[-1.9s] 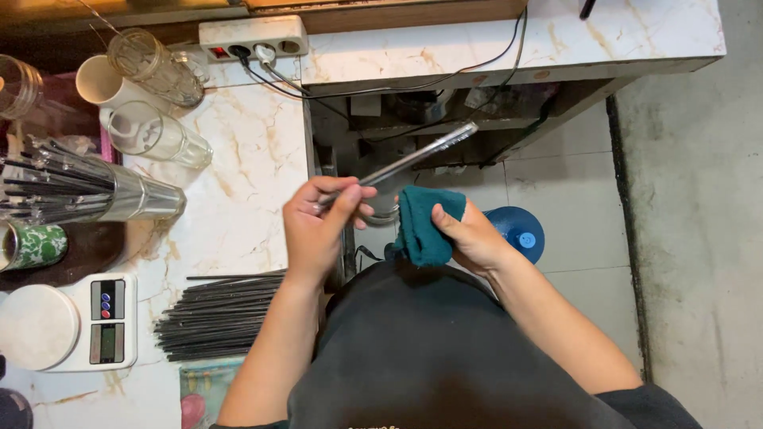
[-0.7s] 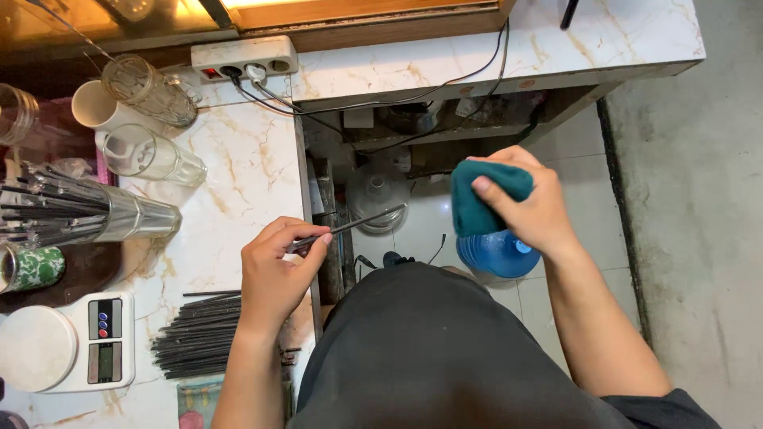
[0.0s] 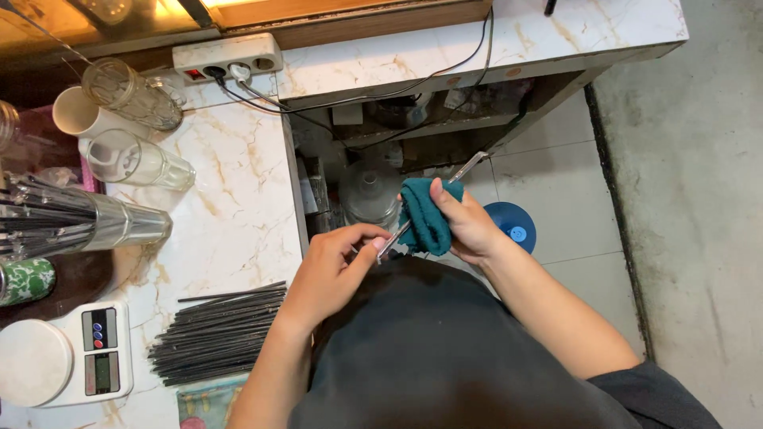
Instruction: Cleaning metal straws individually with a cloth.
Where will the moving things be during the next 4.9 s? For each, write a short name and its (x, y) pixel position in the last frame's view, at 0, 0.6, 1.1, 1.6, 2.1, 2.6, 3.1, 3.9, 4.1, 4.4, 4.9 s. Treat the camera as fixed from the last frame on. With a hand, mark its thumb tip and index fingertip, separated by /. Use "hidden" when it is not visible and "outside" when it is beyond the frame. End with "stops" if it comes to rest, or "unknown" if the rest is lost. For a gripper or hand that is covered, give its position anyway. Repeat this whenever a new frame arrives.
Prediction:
teal cloth: (427, 214) (407, 243) (487, 175) (448, 193) (435, 186) (434, 198) (432, 206) (435, 224) (444, 210) (444, 223) (484, 164)
dark metal straw: (432, 207) (438, 193) (350, 205) (4, 303) hidden hidden hidden hidden hidden hidden hidden
dark metal straw: hidden hidden hidden hidden hidden hidden (219, 260) (447, 181) (459, 166) (459, 167) (459, 184)
left hand: (377, 244)/(384, 238) (389, 245)/(385, 253) (307, 266)/(317, 275) outside (38, 224)/(43, 229) (202, 296)/(213, 291) (201, 278)/(199, 272) (409, 230)/(414, 226) (418, 225)/(423, 223) (433, 222)/(430, 210) (432, 226)/(428, 233)
right hand: (439, 182)/(405, 198) (400, 215)/(391, 225) (492, 141)/(470, 152) (444, 163)/(429, 178) (427, 158)/(413, 174) (420, 177)/(417, 195) (438, 177)/(418, 202) (424, 211)/(409, 214) (435, 187)/(425, 200) (431, 203)/(428, 213) (478, 133)/(471, 150)

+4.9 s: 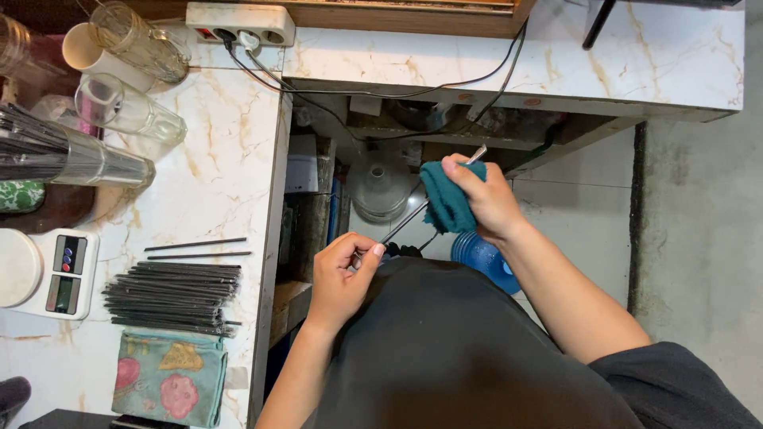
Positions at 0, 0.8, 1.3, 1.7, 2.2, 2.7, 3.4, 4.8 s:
teal cloth: (449, 195) (414, 252) (424, 255) (438, 241) (418, 228) (312, 256) (317, 246) (385, 222)
dark metal straw: (417, 211) (454, 208) (491, 233) (453, 215) (371, 251) (259, 298) outside hidden
dark metal straw: (195, 244) (195, 244) (195, 244) (195, 244) (195, 244) (195, 244) (195, 244) (318, 170)
left hand: (380, 248)/(376, 254) (365, 238)/(373, 256) (401, 256)/(405, 266) (376, 254)/(381, 268) (319, 284)/(325, 297) (230, 345)/(219, 326) outside (269, 220)/(284, 198)
right hand: (448, 162)/(441, 177) (418, 278)/(384, 206) (432, 306)/(395, 192) (438, 217)/(409, 213) (420, 196)/(399, 212) (303, 218)/(286, 240) (300, 215)/(297, 224) (411, 200)/(369, 190)

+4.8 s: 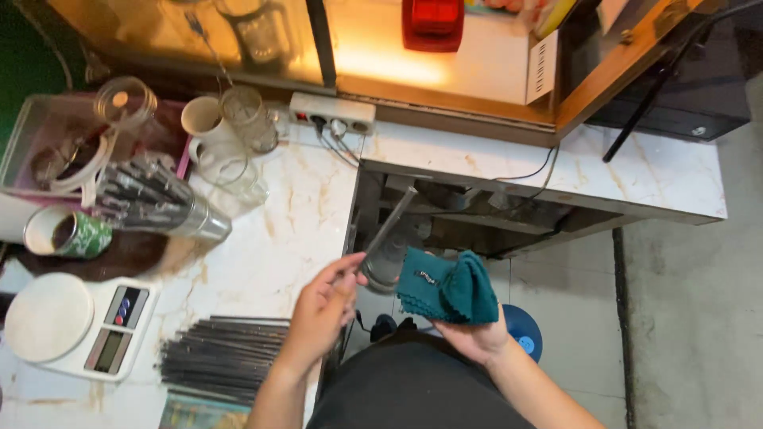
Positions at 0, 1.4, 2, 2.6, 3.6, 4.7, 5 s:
teal cloth: (447, 286) (453, 303) (573, 249) (427, 330) (443, 308) (478, 325) (454, 326)
dark metal straw: (381, 236) (481, 284) (414, 277) hidden (465, 281) (484, 290) (465, 299)
left hand: (351, 278)/(363, 259) (426, 315)/(420, 326) (366, 300)/(361, 310) (423, 321)/(406, 321) (422, 321)/(426, 315) (434, 308)/(432, 306) (411, 324)/(414, 321)
right hand: (476, 267)/(430, 257) (471, 295)/(436, 274) (599, 248)/(559, 222) (419, 341)/(414, 307) (446, 299)/(430, 295) (503, 332)/(464, 280) (463, 319)/(437, 296)

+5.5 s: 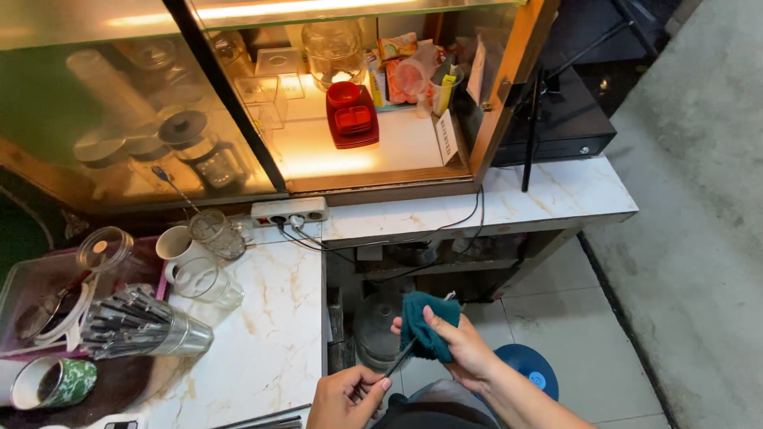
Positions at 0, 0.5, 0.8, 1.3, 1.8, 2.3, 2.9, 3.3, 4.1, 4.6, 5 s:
teal cloth: (429, 324) (468, 281) (405, 363) (410, 365) (466, 295) (430, 346) (403, 388) (404, 389) (402, 389) (406, 384) (412, 367)
dark metal straw: (414, 342) (371, 310) (424, 331) (430, 340) (411, 341) (386, 309) (388, 360) (337, 363) hidden hidden hidden
left hand: (386, 383)/(382, 385) (346, 360)/(354, 367) (387, 364)/(396, 373) (390, 375)/(389, 395) (360, 379)/(367, 391) (358, 363)/(370, 366) (384, 360)/(383, 349) (303, 350)/(315, 351) (145, 330)/(141, 337) (226, 417)/(224, 398) (241, 425)/(240, 416)
right hand: (430, 308)/(408, 308) (477, 266)/(449, 261) (406, 371)/(381, 334) (407, 355)/(387, 348) (468, 281)/(438, 284) (442, 341)/(409, 318) (395, 398)/(394, 381) (398, 398)/(401, 381) (394, 398)/(385, 375) (398, 396)/(396, 374) (406, 360)/(404, 352)

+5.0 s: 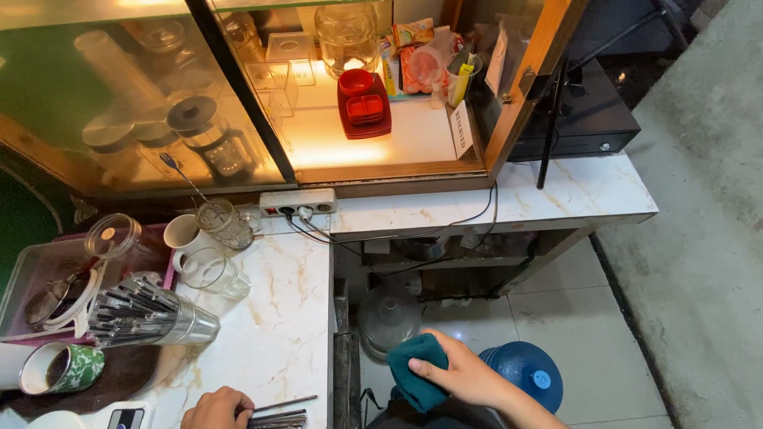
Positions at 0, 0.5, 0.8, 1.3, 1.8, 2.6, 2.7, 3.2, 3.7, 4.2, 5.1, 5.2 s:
teal cloth: (418, 371) (425, 350) (433, 332) (414, 366) (414, 364) (429, 327) (437, 321) (482, 282) (406, 350) (446, 316) (421, 354) (429, 346)
dark metal straw: (272, 406) (261, 359) (336, 301) (452, 331) (447, 331) (447, 314) (441, 319) (371, 302) (386, 346) (433, 321) (461, 316) (460, 313)
left hand: (246, 416)/(246, 407) (248, 385)/(244, 378) (324, 348)/(327, 324) (410, 361)/(418, 354) (400, 369)/(406, 365) (403, 358)/(397, 357) (400, 361)/(393, 363) (326, 339)/(326, 331) (394, 355)/(383, 346) (399, 361)/(405, 353) (402, 348)/(411, 369) (403, 348)/(405, 372)
right hand: (413, 364)/(411, 355) (429, 335)/(417, 334) (464, 310)/(419, 318) (424, 370)/(394, 348) (416, 352)/(390, 340) (435, 310)/(409, 310) (445, 301)/(417, 301) (491, 266)/(464, 262) (399, 379)/(395, 327) (452, 299)/(436, 309) (417, 329)/(395, 327) (428, 321)/(403, 322)

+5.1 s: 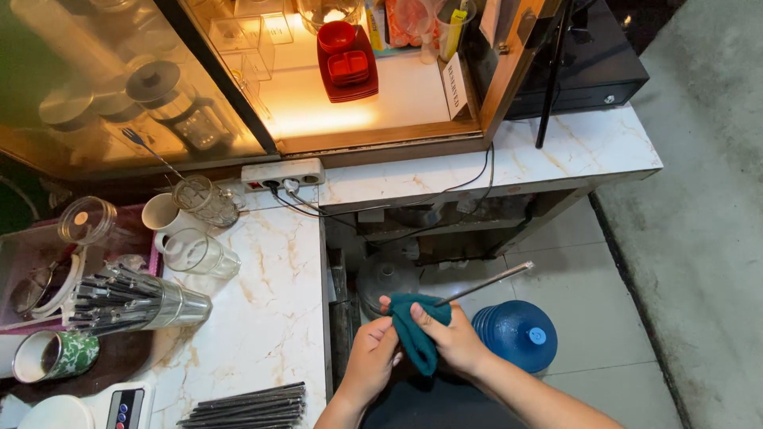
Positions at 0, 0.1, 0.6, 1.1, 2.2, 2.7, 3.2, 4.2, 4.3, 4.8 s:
teal cloth: (417, 330) (426, 322) (488, 256) (433, 291) (436, 297) (469, 293) (487, 285) (463, 290) (463, 290) (426, 331)
dark metal straw: (459, 296) (458, 292) (385, 294) (92, 393) hidden hidden hidden hidden hidden hidden
dark metal straw: hidden hidden hidden hidden hidden hidden (295, 362) (450, 253) (453, 270) (434, 305)
left hand: (398, 323)/(408, 344) (399, 324)/(401, 347) (322, 336)/(324, 360) outside outside outside (305, 391)/(293, 381) (425, 295)/(428, 298) (422, 296)/(427, 302) (395, 319)/(403, 323)
right hand: (413, 306)/(391, 303) (425, 298)/(399, 297) (508, 227)/(469, 228) (434, 264)/(411, 268) (425, 273)/(410, 289) (459, 270)/(438, 283) (495, 277)/(465, 281) (480, 288)/(462, 274) (481, 291)/(463, 275) (442, 330)/(425, 323)

